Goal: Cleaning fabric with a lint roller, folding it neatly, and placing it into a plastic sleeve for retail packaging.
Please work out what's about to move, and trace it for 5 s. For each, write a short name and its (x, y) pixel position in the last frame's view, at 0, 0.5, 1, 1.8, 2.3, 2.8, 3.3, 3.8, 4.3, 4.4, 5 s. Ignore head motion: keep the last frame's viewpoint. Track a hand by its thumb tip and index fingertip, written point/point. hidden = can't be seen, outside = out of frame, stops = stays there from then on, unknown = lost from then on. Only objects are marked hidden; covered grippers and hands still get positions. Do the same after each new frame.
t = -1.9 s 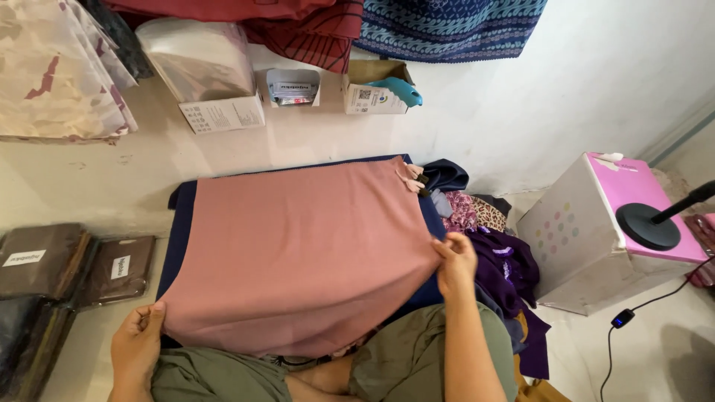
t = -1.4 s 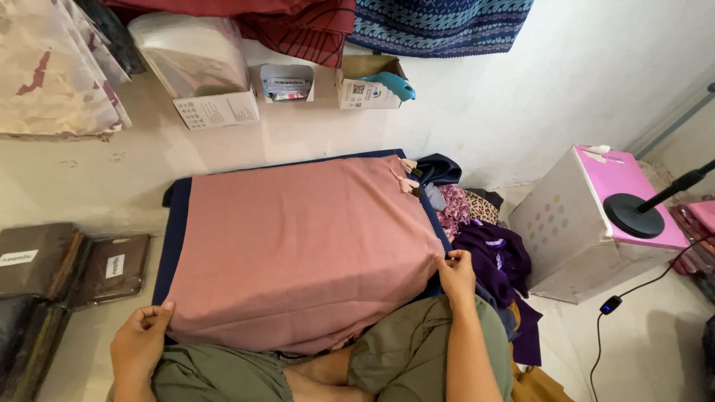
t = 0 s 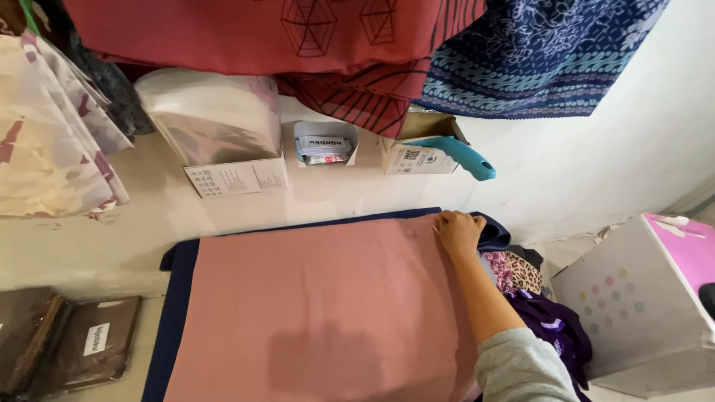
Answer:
pink fabric with tassels: (324, 315) (325, 312) (317, 342) (332, 351) (335, 350) (335, 353) (344, 336) stops
right hand: (439, 215)/(441, 218) (443, 214)/(448, 210) (494, 371)/(498, 370) (503, 359)/(515, 361) (507, 359)/(508, 357) (516, 369)/(505, 358) (446, 365)/(436, 354) (432, 306)/(438, 274) (392, 279)/(384, 253) (415, 253)/(414, 229) (423, 239)/(421, 224)

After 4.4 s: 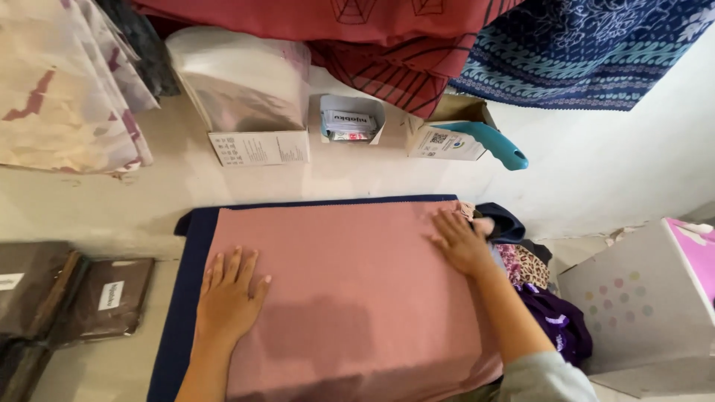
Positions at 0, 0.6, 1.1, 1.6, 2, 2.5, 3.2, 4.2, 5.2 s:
teal lint roller: (475, 132) (475, 132) (476, 130) (335, 363) (203, 284) (343, 371) (314, 302) (373, 309) (419, 315)
left hand: (267, 281)/(252, 253) (271, 282)/(254, 256) (240, 282)/(215, 253) (139, 313)/(151, 293) (141, 311)/(148, 294) (248, 304)/(241, 277) (251, 308)/(237, 280) stops
right hand: (431, 238)/(431, 214) (439, 225)/(438, 209) (489, 144)/(487, 122) (372, 391)/(363, 355) (223, 309)/(218, 291) (364, 390)/(357, 358) (328, 342)/(329, 310) (385, 349)/(389, 316) (428, 358)/(434, 325)

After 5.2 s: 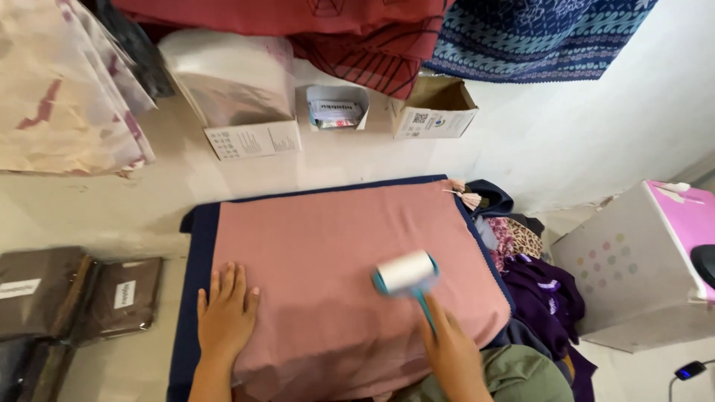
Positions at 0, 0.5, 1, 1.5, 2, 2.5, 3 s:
teal lint roller: (412, 284) (420, 224) (447, 273) (454, 218) (473, 242) (334, 318) (424, 294)
left hand: (255, 291)/(240, 268) (255, 292)/(240, 268) (254, 292)/(240, 268) (253, 292)/(239, 268) (254, 290)/(239, 266) (246, 311)/(240, 286) (251, 321)/(239, 294)
right hand: (423, 322)/(427, 292) (430, 250)/(430, 226) (457, 309)/(461, 281) (462, 243)/(465, 224) (484, 273)/(487, 250) (370, 330)/(355, 310) (453, 300)/(437, 284)

